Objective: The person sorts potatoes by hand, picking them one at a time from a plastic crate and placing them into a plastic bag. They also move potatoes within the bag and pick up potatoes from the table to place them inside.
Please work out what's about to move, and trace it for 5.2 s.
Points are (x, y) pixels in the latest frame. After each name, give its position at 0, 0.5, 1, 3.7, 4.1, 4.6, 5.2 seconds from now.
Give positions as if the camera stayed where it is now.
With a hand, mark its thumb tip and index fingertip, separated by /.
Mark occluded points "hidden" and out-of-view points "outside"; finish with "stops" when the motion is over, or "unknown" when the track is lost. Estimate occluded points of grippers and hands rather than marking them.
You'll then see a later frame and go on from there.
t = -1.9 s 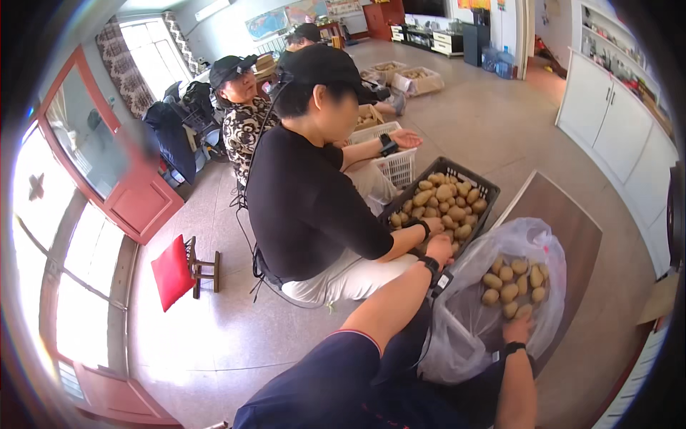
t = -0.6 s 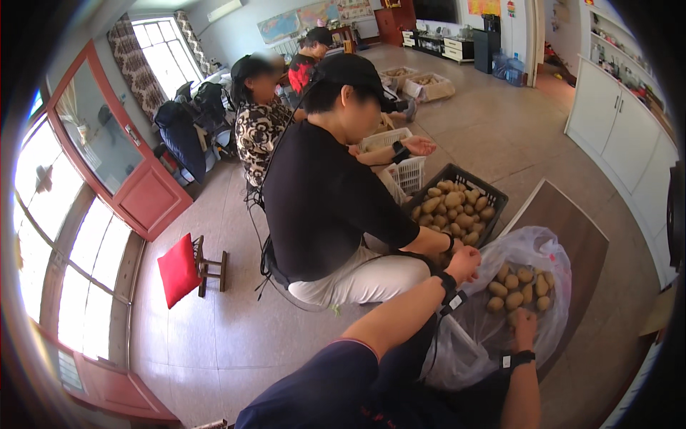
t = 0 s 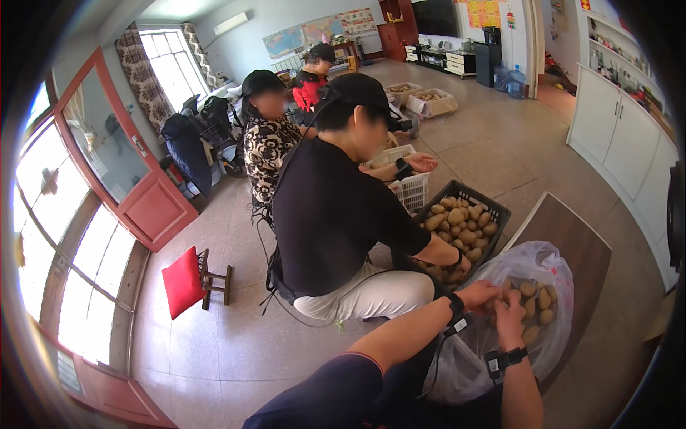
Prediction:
small brown potato: (499, 297) (496, 298) (493, 293) (453, 261) hidden hidden hidden
oval brown potato: hidden hidden hidden (506, 338) (515, 334) (503, 319) (500, 308)
left hand: (501, 286)/(497, 288) (499, 295)/(494, 290) (497, 291)/(495, 287) (453, 259)/(453, 258) (469, 266)/(469, 265) (486, 277)/(484, 278) (489, 279)/(486, 284)
right hand: (498, 299)/(503, 290) (495, 304)/(499, 293) (497, 306)/(500, 295) (504, 342)/(513, 331) (510, 333)/(512, 326) (505, 319)/(507, 306) (501, 311)/(501, 297)

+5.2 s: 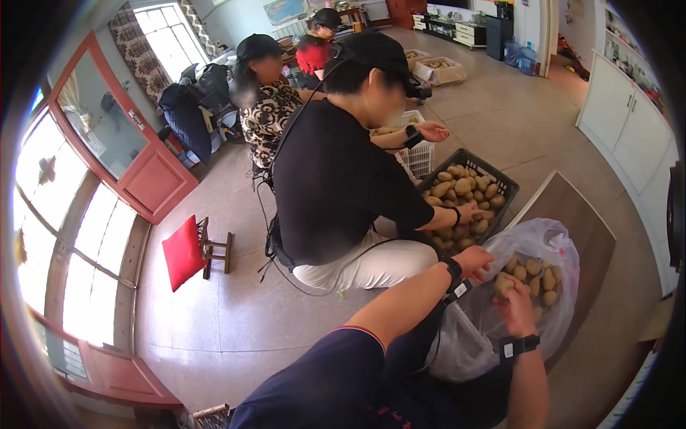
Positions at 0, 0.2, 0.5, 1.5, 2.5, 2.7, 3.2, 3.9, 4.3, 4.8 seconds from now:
oval brown potato: (505, 285) (497, 278) (487, 268) (448, 231) (448, 235) (450, 237) hidden hidden hidden hidden
long tan potato: (535, 314) (535, 314) (535, 314) (523, 302) hidden hidden (517, 312) (507, 294) (500, 292) (499, 285)
left hand: (495, 254)/(491, 258) (499, 259)/(496, 268) (495, 257)/(494, 263) (458, 228)/(459, 226) (448, 225)/(452, 223) (451, 227)/(453, 229) (468, 235)/(469, 239) (488, 247)/(487, 249) (491, 251)/(489, 254) (495, 264)/(492, 266)
right hand: (506, 289)/(507, 274) (497, 279)/(498, 269) (494, 278)/(496, 272) (519, 311)/(530, 302) (517, 318)/(526, 311) (515, 320)/(526, 313) (512, 314)/(519, 309) (506, 292)/(510, 286) (501, 292)/(504, 283) (501, 288)/(502, 274)

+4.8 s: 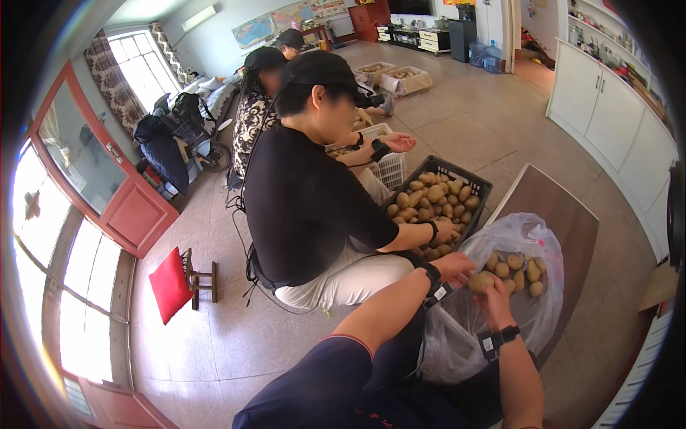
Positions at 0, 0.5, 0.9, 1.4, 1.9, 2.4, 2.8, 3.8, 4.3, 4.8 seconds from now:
long tan potato: (480, 283) (478, 281) (478, 279) (478, 277) (463, 248) (439, 237) (435, 238) hidden hidden hidden
round tan potato: hidden hidden hidden hidden (485, 292) (485, 295) (495, 296) (487, 312) (477, 284) (460, 266)
left hand: (475, 263)/(473, 265) (478, 273)/(475, 273) (478, 274)/(475, 272) (479, 270)/(478, 270) (464, 241)/(465, 241) (441, 239)/(437, 234) (441, 249)/(431, 242) (459, 241)/(460, 245) (470, 257)/(467, 260) (468, 247)/(469, 260)
right hand: (484, 285)/(484, 272) (486, 280)/(484, 271) (485, 280)/(483, 271) (486, 278)/(483, 269) (486, 290)/(492, 280) (481, 306)/(484, 289) (482, 307)/(484, 293) (487, 312)/(490, 301) (486, 276)/(480, 272) (475, 282)/(472, 281)

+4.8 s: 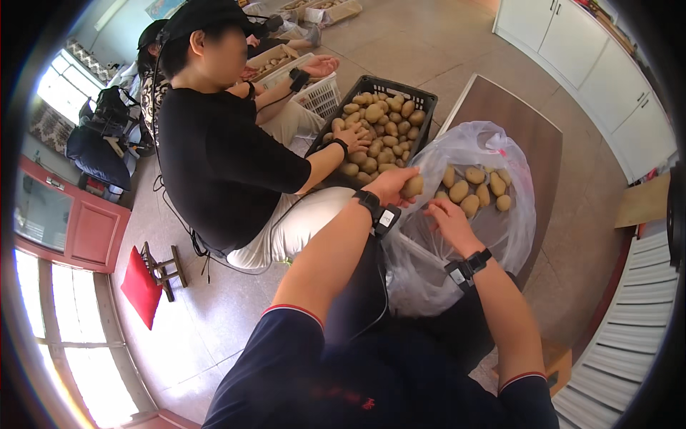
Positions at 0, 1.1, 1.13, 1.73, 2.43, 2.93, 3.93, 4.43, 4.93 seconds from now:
round tan potato: (412, 187) (377, 169) (378, 169) hidden hidden hidden hidden hidden hidden
oblong tan potato: (442, 197) (440, 209) (440, 209) (442, 225) (444, 213) (418, 192) (380, 166) hidden hidden
oval tan potato: (459, 191) (459, 191) (459, 191) (459, 191) (459, 191) (459, 191) (460, 191) (458, 211) (462, 219)
left hand: (417, 165)/(420, 179) (377, 160)/(380, 163) (377, 160)/(380, 164) (379, 163)/(382, 163) (413, 168)/(413, 171) (424, 174)/(426, 184) (375, 157)/(378, 155) (375, 156)/(377, 152) (381, 160)/(383, 156)
right hand: (431, 203)/(428, 201) (443, 218)/(442, 210) (443, 220)/(442, 212) (447, 235)/(444, 221) (440, 218)/(447, 206) (428, 184)/(426, 193) (453, 211)/(459, 186) (455, 225)/(459, 207) (458, 229)/(456, 215)

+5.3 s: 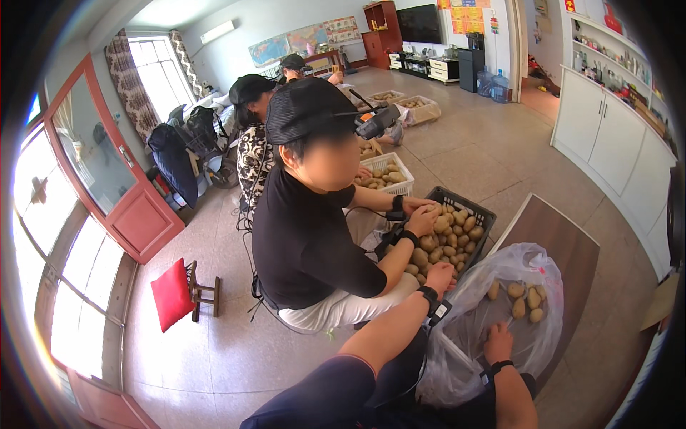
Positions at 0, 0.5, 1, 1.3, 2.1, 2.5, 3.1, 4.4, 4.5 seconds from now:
oval tan potato: (495, 329) (494, 321) (482, 303) (477, 304) (453, 270) (440, 267) hidden hidden hidden
left hand: (452, 264)/(454, 264) (463, 270)/(466, 273) (475, 282)/(472, 287) (483, 290)/(482, 297) (450, 259)/(453, 261) (438, 260)/(438, 259) (438, 268)/(436, 264) (476, 285)/(471, 292) (476, 285)/(471, 293)
right hand: (491, 339)/(492, 328) (489, 323)/(495, 313) (483, 304)/(486, 292) (481, 300)/(481, 293) (496, 336)/(506, 324) (497, 344)/(504, 331) (494, 340)/(502, 332) (488, 295)/(477, 303) (486, 294)/(476, 302)

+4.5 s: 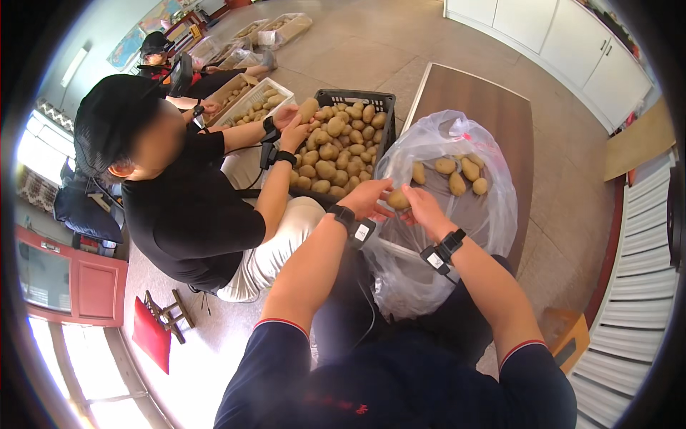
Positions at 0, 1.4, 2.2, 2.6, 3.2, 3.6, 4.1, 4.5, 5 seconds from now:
elongated brown potato: (419, 173) (415, 167) (431, 183) (440, 190) (453, 201) stops
small oval potato: hidden hidden (403, 165) (403, 165) (413, 171) (415, 183) (418, 193) (420, 201) (402, 200)
left hand: (391, 177)/(392, 187) (396, 183)/(400, 189) (384, 185)/(382, 174) (386, 183)/(384, 176) (391, 184)/(389, 179) (389, 184)/(387, 179) (392, 186)/(388, 180) (392, 184)/(391, 181) (407, 186)/(407, 185)
right hand: (406, 183)/(400, 195) (399, 193)/(405, 172) (412, 206)/(420, 197) (414, 189)/(417, 176) (410, 175)/(410, 170) (417, 190)/(414, 177) (424, 202)/(422, 196) (420, 205)/(418, 199) (410, 192)/(405, 184)

